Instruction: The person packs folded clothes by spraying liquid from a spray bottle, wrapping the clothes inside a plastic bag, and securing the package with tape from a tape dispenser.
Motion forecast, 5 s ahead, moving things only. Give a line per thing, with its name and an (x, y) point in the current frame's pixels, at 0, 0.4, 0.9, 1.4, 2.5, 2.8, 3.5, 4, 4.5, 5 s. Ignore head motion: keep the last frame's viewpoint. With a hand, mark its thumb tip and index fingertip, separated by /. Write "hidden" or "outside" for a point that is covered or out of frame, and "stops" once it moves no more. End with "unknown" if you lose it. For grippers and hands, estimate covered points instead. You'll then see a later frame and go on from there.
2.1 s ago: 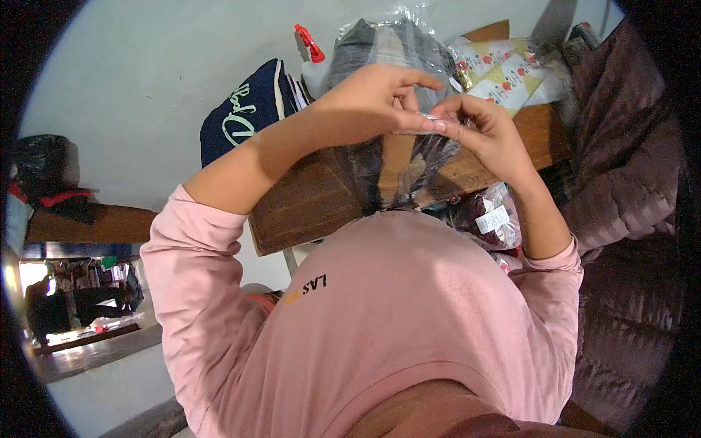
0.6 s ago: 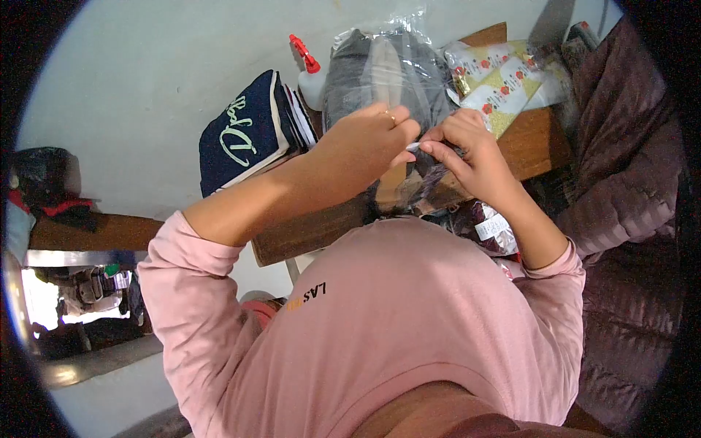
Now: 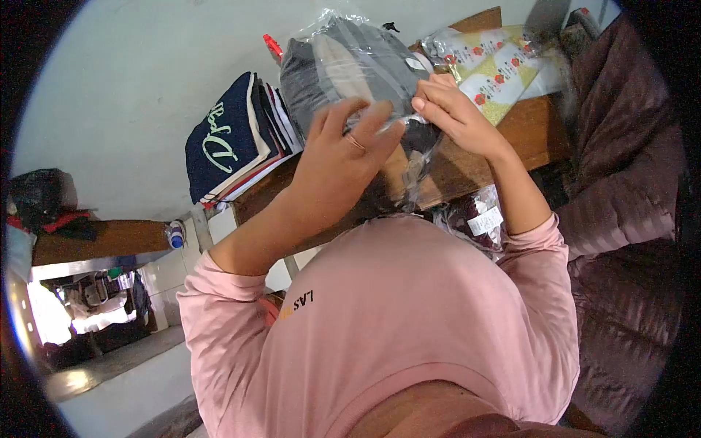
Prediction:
dark folded clothes in clear plastic bag: (359, 96) (378, 94) (377, 85) hidden (369, 93) (361, 98) (366, 96) (371, 94) stops
left hand: (389, 153)/(393, 120) (388, 172)/(396, 128) (385, 172)/(396, 130) unknown
right hand: (415, 108)/(428, 112) (461, 73)/(460, 74) (429, 84)/(436, 89) (439, 93)/(443, 95) (465, 86)/(465, 101) (455, 110)/(454, 139) (426, 160)/(446, 178) (436, 91)/(443, 92) (432, 94)/(437, 92) (459, 115)/(450, 116)

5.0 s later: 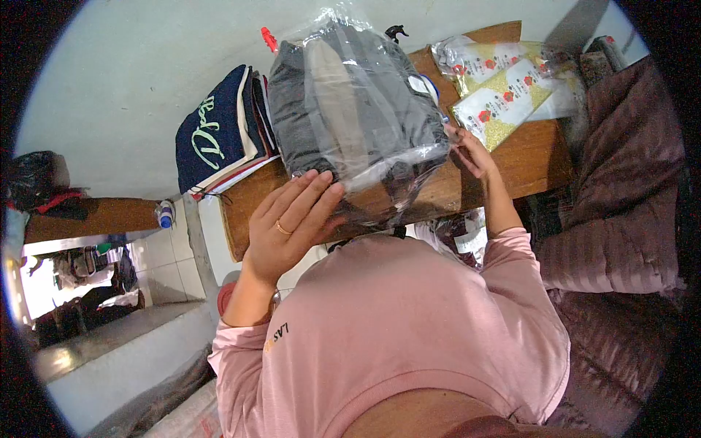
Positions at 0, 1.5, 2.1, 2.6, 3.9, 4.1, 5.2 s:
dark folded clothes in clear plastic bag: (358, 119) (322, 171) (332, 154) (323, 161) (233, 265) (238, 264) (253, 236)
left hand: (334, 214)/(339, 187) (334, 148)/(314, 158) (291, 149)/(270, 134) (217, 179)/(238, 144) (307, 261)/(304, 248) (313, 245)/(303, 240) (320, 241)/(305, 181)
right hand: (459, 134)/(450, 133) (355, 213)/(365, 221) (422, 191)/(428, 198) (428, 183)/(416, 171) (359, 288)/(344, 253) (353, 273)/(340, 256) (348, 246)/(323, 212)

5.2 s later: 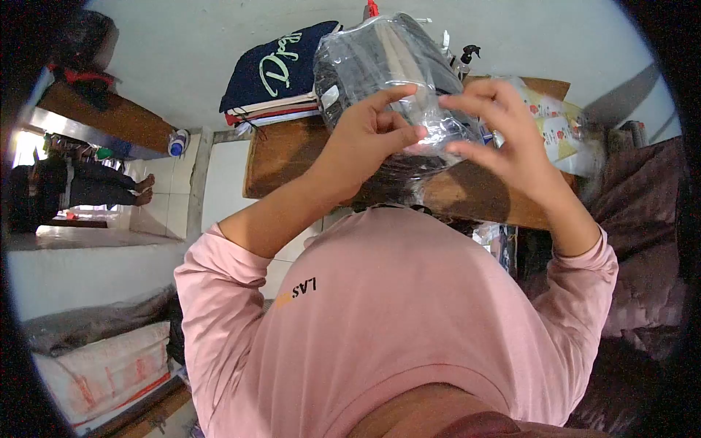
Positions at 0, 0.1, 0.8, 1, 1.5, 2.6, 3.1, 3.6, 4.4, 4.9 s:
dark folded clothes in clear plastic bag: (392, 92) (393, 93) (392, 93) (392, 88) (394, 90) (413, 97) (413, 96) (411, 95) (394, 92) (405, 98)
left hand: (424, 136)/(419, 94) (426, 134)/(423, 96) (430, 141)/(432, 119) (432, 145)/(421, 124) (421, 156)/(420, 131) (412, 174)/(431, 139) (411, 174)/(430, 139) (414, 173)/(435, 138) (416, 173)/(437, 136) (420, 168)/(441, 134)
right hand: (452, 144)/(447, 107) (449, 157)/(445, 126) (443, 159)/(446, 142) (440, 155)/(444, 140) (444, 133)/(454, 130) (482, 131)/(488, 133) (500, 161)/(500, 162) (494, 157)/(493, 166) (459, 131)/(461, 163) (459, 166)/(460, 187)

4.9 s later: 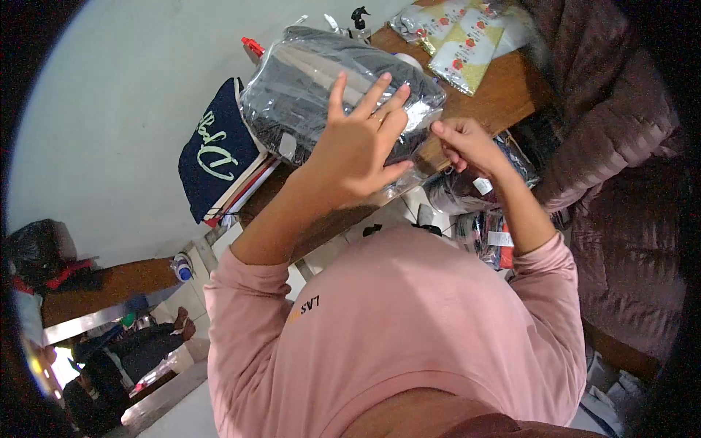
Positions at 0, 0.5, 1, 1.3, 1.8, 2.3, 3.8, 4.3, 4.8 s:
dark folded clothes in clear plastic bag: (342, 104) (334, 116) stops
blue tape dispenser: (409, 62) (412, 75) (441, 95) (441, 91) (445, 93) (451, 96) (440, 92) (445, 93) (448, 93)
left hand: (403, 158)/(399, 116) (462, 199)/(478, 183) (458, 127)/(450, 116) (453, 122)/(448, 116) (459, 118)/(452, 122) (483, 120)/(480, 123) (462, 122)/(451, 114) (459, 117)/(449, 116) (475, 116)/(472, 118)
right hand: (430, 128)/(444, 144) (422, 94)/(433, 77) (452, 107)/(451, 108) (457, 107)/(459, 109) (483, 143)/(481, 147) (496, 150)/(492, 152) (454, 103)/(455, 106) (486, 137)/(487, 144) (492, 136)/(493, 137)

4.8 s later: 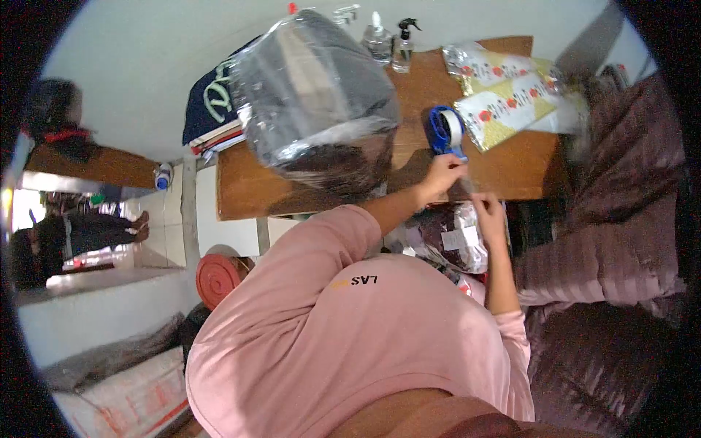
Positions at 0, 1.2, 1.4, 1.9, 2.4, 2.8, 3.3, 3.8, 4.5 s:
dark folded clothes in clear plastic bag: (317, 105) (330, 103) (333, 101) (353, 101) (343, 136) (345, 137) (341, 143) (348, 130) (353, 132)
blue tape dispenser: (447, 134) (449, 157) stops
left hand: (466, 170)/(463, 170) (229, 108)/(229, 123) (239, 107)/(240, 121) (245, 110)/(270, 106) (263, 130)/(264, 127) (313, 147)/(274, 129) (398, 221)/(409, 187) (430, 183)/(432, 152) (408, 169)/(416, 142)
right hand: (473, 197)/(475, 200) (244, 88)/(272, 67) (253, 87)/(281, 66) (412, 111)/(440, 80) (395, 131)/(400, 122) (397, 101)/(405, 109) (456, 150)/(462, 153) (469, 156)/(472, 156) (477, 171)/(477, 180)

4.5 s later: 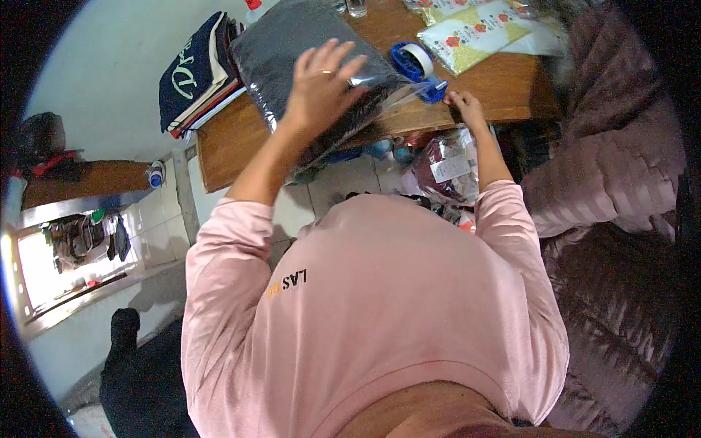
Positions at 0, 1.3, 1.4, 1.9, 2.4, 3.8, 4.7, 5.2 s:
dark folded clothes in clear plastic bag: (310, 72) (296, 85) (299, 86) (297, 84) (291, 84) (304, 67) (304, 69) (305, 79)
left hand: (359, 85)/(360, 56) (305, 185)/(305, 183) (306, 182)/(307, 181) (305, 184)/(305, 176) (308, 178)/(314, 173) (349, 132)/(360, 102) (336, 131)/(354, 108) (386, 153)/(390, 145)
right hand: (452, 92)/(454, 102) (339, 193)/(335, 201) (329, 201)/(326, 207) (302, 199)/(311, 200) (323, 181)/(337, 178) (426, 79)/(436, 79) (449, 102)/(449, 111) (405, 135)/(414, 112)

